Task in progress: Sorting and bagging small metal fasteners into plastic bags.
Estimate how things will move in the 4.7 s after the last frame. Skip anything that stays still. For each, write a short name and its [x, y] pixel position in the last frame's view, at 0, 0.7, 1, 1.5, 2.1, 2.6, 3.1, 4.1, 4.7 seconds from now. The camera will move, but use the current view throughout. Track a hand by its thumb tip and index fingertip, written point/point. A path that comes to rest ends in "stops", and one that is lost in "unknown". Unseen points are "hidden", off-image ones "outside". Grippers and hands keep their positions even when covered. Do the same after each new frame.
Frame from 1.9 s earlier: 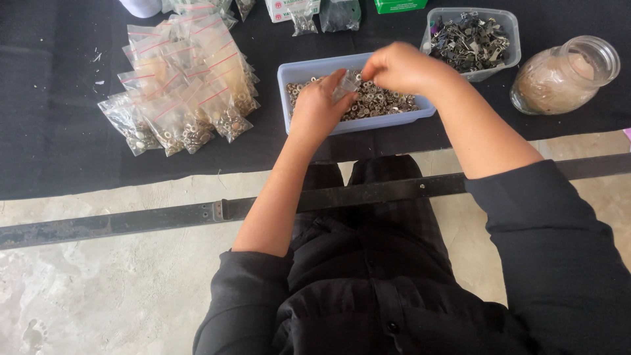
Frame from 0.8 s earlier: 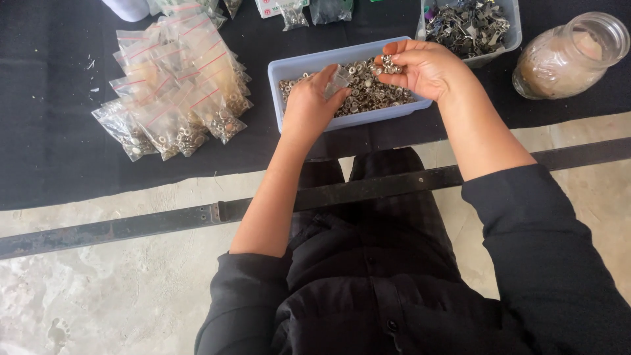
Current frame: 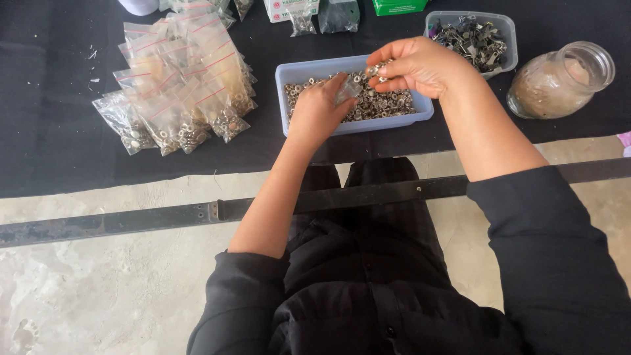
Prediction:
handful of silver metal fasteners: [376, 72] [368, 69] [368, 67] [366, 70] [362, 72] [358, 75] [360, 73] [356, 77] [353, 103]
right hand: [379, 73]/[369, 64] [369, 75]/[360, 67] [366, 74]/[360, 65] [365, 75]/[357, 68] [362, 76]/[354, 68] [359, 76]/[354, 69] [364, 78]/[351, 70] [361, 79]/[348, 72] [365, 62]/[351, 58]

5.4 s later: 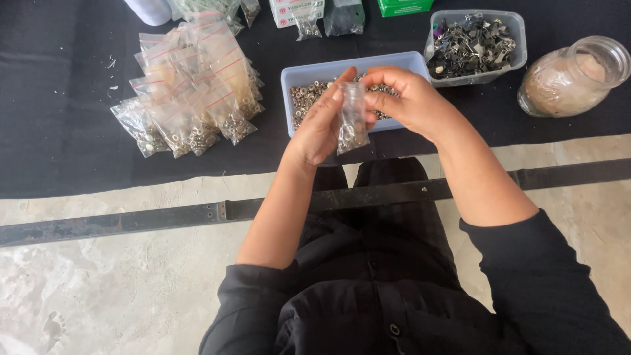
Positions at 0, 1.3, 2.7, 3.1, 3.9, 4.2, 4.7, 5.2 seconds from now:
small clear zip bag: [352, 118] [367, 145] [137, 137] stops
left hand: [340, 92]/[355, 71] [366, 148]/[372, 143] [125, 170]/[109, 172] [138, 155]/[124, 153] [304, 180]/[270, 143] [302, 177]/[276, 141] stops
right hand: [364, 96]/[358, 88] [377, 131]/[382, 128] [415, 146]/[413, 138] [415, 150]/[412, 142] [467, 139]/[474, 140] outside [583, 68]/[584, 79] outside

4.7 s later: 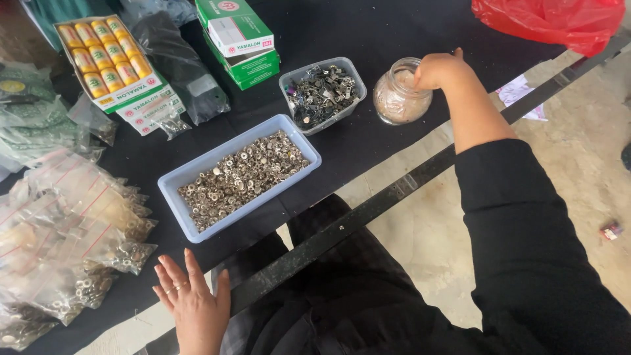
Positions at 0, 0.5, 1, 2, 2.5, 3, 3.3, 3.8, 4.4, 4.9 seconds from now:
small clear zip bag: hidden [426, 69] [328, 225] [306, 272] [294, 262] [301, 266] [305, 268] [304, 302] [281, 298] [272, 299]
left hand: [225, 274]/[184, 252] [226, 276]/[186, 253] [312, 259]/[274, 207] [302, 279]/[309, 257] [295, 261]/[295, 249] [309, 256]/[312, 241] [306, 278]/[316, 261] [312, 316]/[323, 278] [293, 308]/[301, 272] [274, 312]/[282, 276]
right hand: [411, 84]/[416, 90] [451, 57]/[451, 65] [356, 213]/[360, 216] [317, 261]/[323, 254] [309, 259]/[300, 251] [312, 253]/[304, 250] [317, 270]/[306, 269] [308, 323]/[319, 319] [301, 288]/[288, 289] [292, 154]/[286, 152]

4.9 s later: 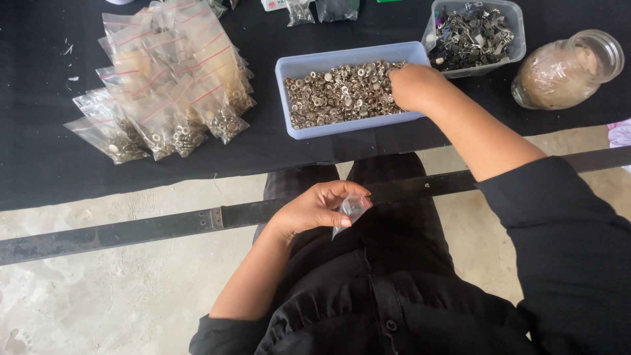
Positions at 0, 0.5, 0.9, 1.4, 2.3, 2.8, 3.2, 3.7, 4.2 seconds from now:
small clear zip bag: [350, 212] [348, 213] [349, 212] [348, 213] [339, 194] [339, 74] [341, 82] [342, 83] [346, 82]
handful of silver metal fasteners: hidden hidden hidden [371, 92] [373, 73] [368, 92] [381, 83] [387, 75] [376, 58]
left hand: [349, 223]/[366, 196] [348, 225]/[365, 196] [353, 227]/[367, 193] [347, 222]/[364, 193] [336, 198]/[352, 164] [356, 90]/[334, 51] [359, 98]/[342, 61] [357, 100]/[342, 64] [359, 97]/[348, 64]
right hand: [408, 85]/[397, 83] [385, 80]/[374, 80] [361, 101]/[359, 85] [372, 103]/[363, 99] [376, 80]/[366, 64] [371, 109]/[363, 94] [380, 82]/[377, 71] [389, 80]/[381, 64] [376, 68]/[365, 57]

